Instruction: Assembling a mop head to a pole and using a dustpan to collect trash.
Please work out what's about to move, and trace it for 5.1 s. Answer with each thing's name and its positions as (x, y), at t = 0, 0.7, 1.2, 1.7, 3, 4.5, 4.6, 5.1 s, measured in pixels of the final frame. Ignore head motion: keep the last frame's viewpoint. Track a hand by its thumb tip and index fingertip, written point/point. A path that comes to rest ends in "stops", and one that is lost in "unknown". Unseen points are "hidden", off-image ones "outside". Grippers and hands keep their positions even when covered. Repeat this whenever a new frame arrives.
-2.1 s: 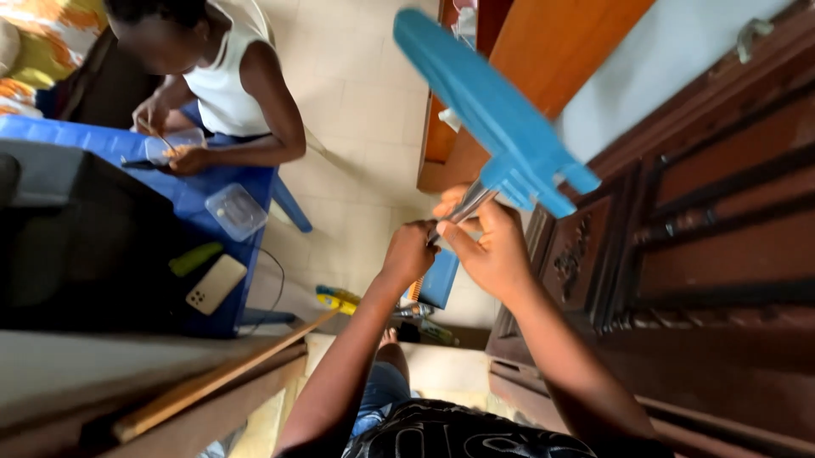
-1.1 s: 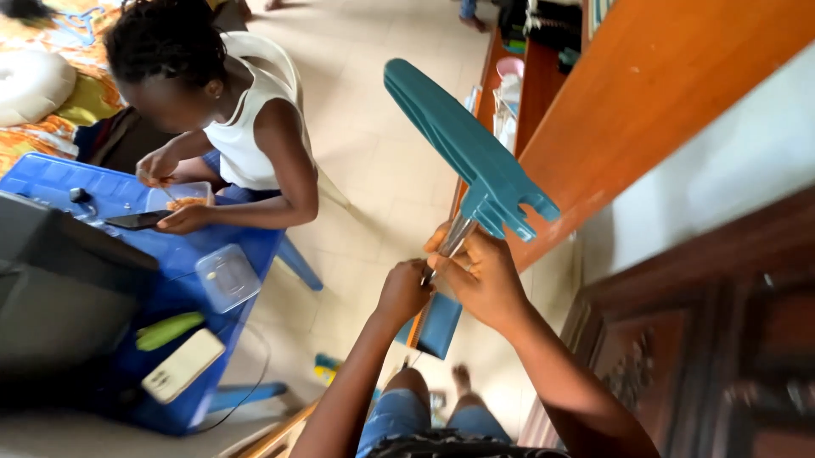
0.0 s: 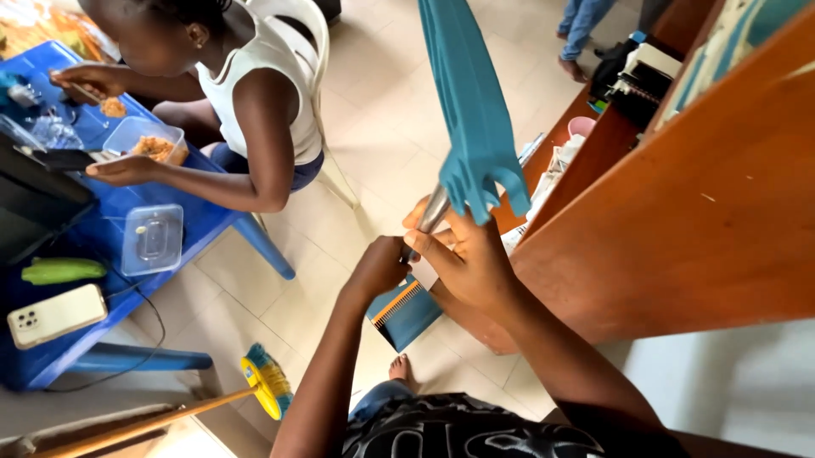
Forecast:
teal long-handled dustpan: (422, 230) (376, 227) (348, 258) (315, 343) outside outside outside (400, 451)
yellow broom with wooden handle: (178, 413) (178, 413) (178, 413) (178, 413) (178, 413) (153, 417) (166, 414) (199, 387)
left hand: (406, 265)/(411, 263) (372, 267)/(379, 255) (358, 289)/(346, 271) (338, 353)/(324, 340) (193, 449)/outside (355, 428)/(361, 440) (367, 428)/(371, 440) (397, 413)/(402, 420)
right hand: (410, 235)/(412, 222) (370, 220)/(369, 212) (352, 263)/(347, 258) (320, 366)/(309, 364) outside (58, 453)/outside (80, 446)/(60, 454) (141, 409)/(127, 413)

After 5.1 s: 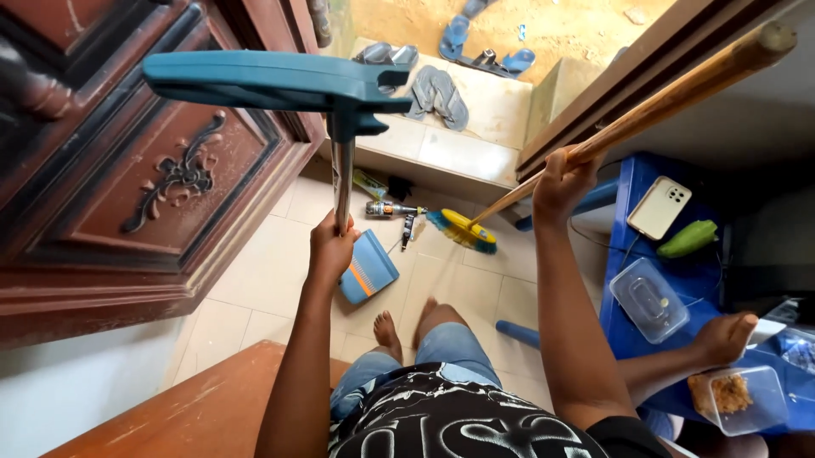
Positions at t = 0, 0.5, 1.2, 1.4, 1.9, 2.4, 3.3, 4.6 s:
teal long-handled dustpan: (343, 204) (330, 222) (314, 240) (297, 240) (276, 233) (283, 231) (324, 254) (360, 252)
yellow broom with wooden handle: (528, 187) (533, 192) (550, 232) (529, 258) (494, 290) (486, 292) (565, 234) (498, 245)
left hand: (356, 232)/(349, 228) (348, 247)/(341, 242) (336, 263)/(331, 256) (321, 259)/(313, 251) (306, 251)/(298, 246) (311, 250)/(304, 242) (346, 276)/(344, 270) (378, 268)/(376, 267)
right hand: (563, 151)/(571, 145) (561, 150)/(569, 145) (570, 149)/(584, 153) (558, 162)/(575, 167) (533, 182)/(545, 188) (529, 182)/(538, 191) (596, 154)/(608, 157) (466, 221)/(475, 236)

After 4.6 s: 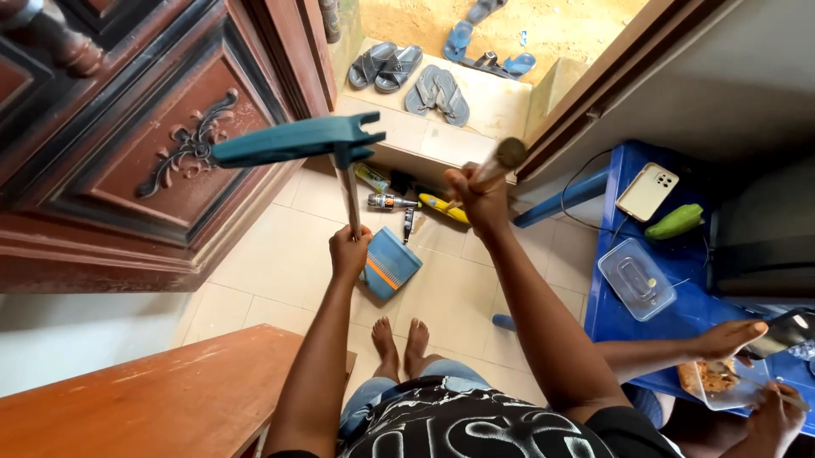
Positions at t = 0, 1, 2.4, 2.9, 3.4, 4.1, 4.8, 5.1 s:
teal long-handled dustpan: (353, 219) (367, 231) (372, 231) (363, 235) (364, 239) (346, 236) (336, 226) (348, 229)
yellow broom with wooden handle: (474, 186) (496, 229) (459, 225) (431, 250) (424, 246) (478, 239) (442, 189) (441, 196)
dark bottle with silver label: (387, 202) (384, 221) (374, 221) (374, 221) (374, 221) (374, 221) (374, 221) (370, 233)
left hand: (370, 235)/(368, 234) (381, 246)/(378, 242) (368, 250)/(374, 251) (363, 252)/(369, 252) (361, 255)/(368, 255) (350, 252)/(356, 251) (349, 246)/(348, 242) (352, 247)/(352, 244)
right hand: (448, 174)/(456, 188) (507, 201)/(518, 213) (445, 195)/(455, 223) (416, 212)/(429, 238) (401, 225)/(412, 247) (480, 197)/(492, 205) (430, 168)/(437, 186) (430, 166)/(446, 185)

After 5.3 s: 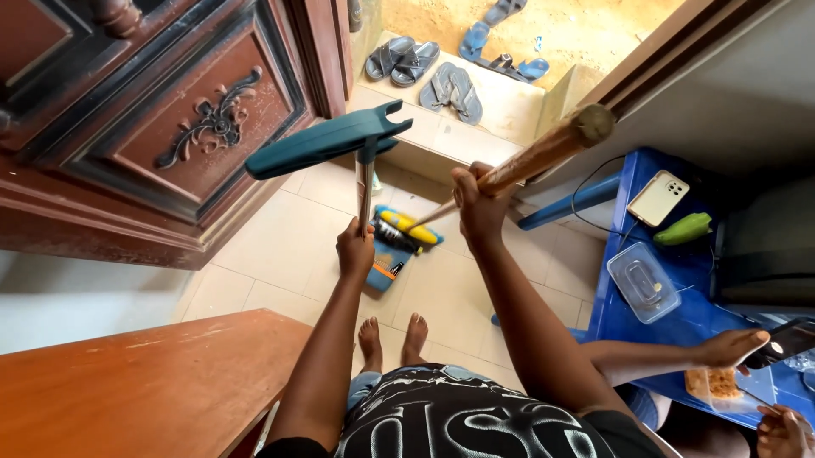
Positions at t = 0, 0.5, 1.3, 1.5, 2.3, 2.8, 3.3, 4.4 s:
teal long-handled dustpan: (364, 214) (363, 217) (361, 217) (360, 217) (324, 213) (328, 206) (329, 209) (331, 216)
yellow broom with wooden handle: (461, 201) (470, 209) (435, 217) (444, 213) (440, 162) (433, 157) (433, 162) (412, 180)
dark bottle with silver label: (396, 237) (389, 260) (389, 254) (391, 259) (370, 233) stops
green plastic bottle: (377, 182) (377, 182) (377, 182) (377, 182) (358, 177) (352, 180) (347, 193) (363, 223)
left hand: (369, 235)/(370, 231) (367, 239)/(368, 233) (364, 238)/(365, 233) (365, 239)/(365, 233) (338, 230)/(339, 226) (344, 225)/(340, 219) (344, 227)/(340, 221) (346, 233)/(342, 227)
right hand: (453, 171)/(470, 192) (469, 170)/(487, 194) (412, 214)/(438, 223) (426, 209)/(451, 218) (441, 138)/(453, 162) (432, 123)/(445, 141) (435, 132)/(449, 152) (408, 173)/(431, 182)

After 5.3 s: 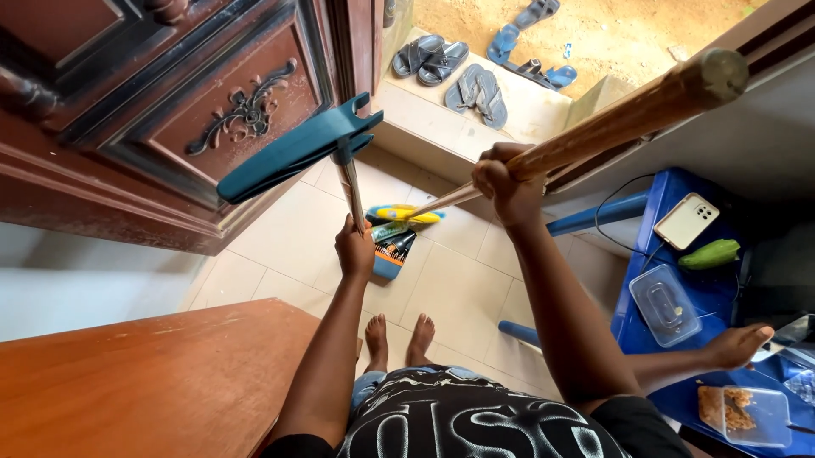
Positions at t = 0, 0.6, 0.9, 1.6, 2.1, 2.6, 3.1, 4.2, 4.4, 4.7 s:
teal long-handled dustpan: (357, 211) (362, 210) (363, 213) (362, 218) (364, 228) (354, 239) (352, 254) (360, 298) (354, 300) (351, 304)
yellow broom with wooden handle: (475, 188) (458, 204) (455, 211) (451, 196) (489, 208) (528, 239) (502, 233) (458, 297) (463, 316) (492, 333)
dark bottle with silver label: (401, 242) (401, 242) (401, 242) (401, 242) (401, 242) (413, 303) (424, 329) (443, 427) (414, 437) (414, 437)
green plastic bottle: (390, 230) (394, 235) (394, 236) (392, 249) (392, 249) (394, 265) (394, 283) (416, 387) (393, 408) (393, 408)
left hand: (369, 231)/(364, 225) (373, 231)/(369, 225) (373, 232)/(370, 226) (370, 240)/(373, 233) (370, 251)/(374, 243) (366, 260)/(370, 255) (363, 274)/(366, 270) (372, 319)/(374, 313) (367, 322)/(369, 318) (362, 327)/(365, 323)
right hand: (477, 170)/(488, 188) (457, 202)/(478, 210) (453, 217)/(477, 222) (446, 195)/(461, 203) (485, 199)/(501, 212) (534, 226)/(539, 241) (497, 225)/(504, 231) (454, 299)/(462, 303) (456, 330)/(476, 327) (485, 354)/(509, 345)

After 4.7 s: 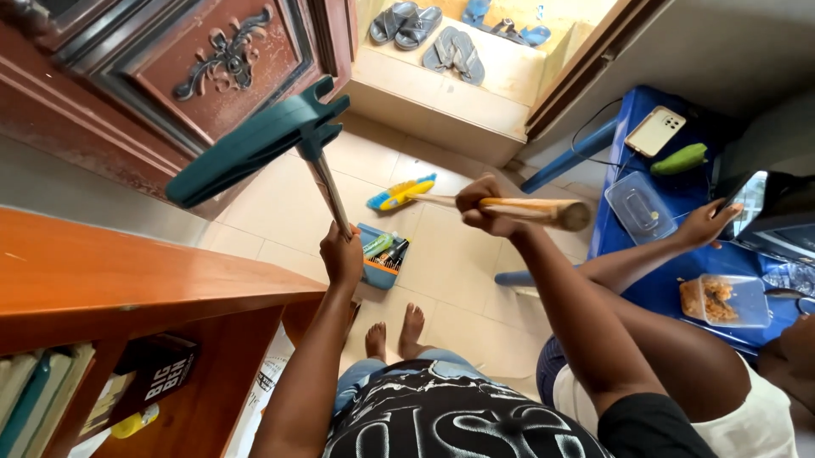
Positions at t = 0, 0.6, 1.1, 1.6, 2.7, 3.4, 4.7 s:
teal long-handled dustpan: (339, 216) (322, 230) (317, 229) (337, 229) (350, 219) (359, 218) (360, 234)
yellow broom with wooden handle: (465, 202) (397, 176) (369, 188) (450, 193) (478, 172) (448, 218) (471, 204)
dark bottle with silver label: (395, 251) (395, 251) (395, 251) (395, 251) (409, 252) (398, 252) (373, 271)
green plastic bottle: (378, 246) (378, 246) (378, 246) (378, 246) (395, 240) (381, 244) (364, 258)
left hand: (351, 237)/(353, 234) (341, 243)/(339, 239) (339, 244)/(337, 239) (355, 245)/(354, 240) (361, 236)/(365, 232) (367, 238)/(367, 232) (363, 251)/(363, 250)
right hand: (459, 220)/(482, 215) (392, 174)/(405, 182) (370, 205)/(385, 201) (457, 211)/(472, 201) (478, 150)/(480, 162) (439, 202)/(448, 215) (482, 174)/(483, 183)

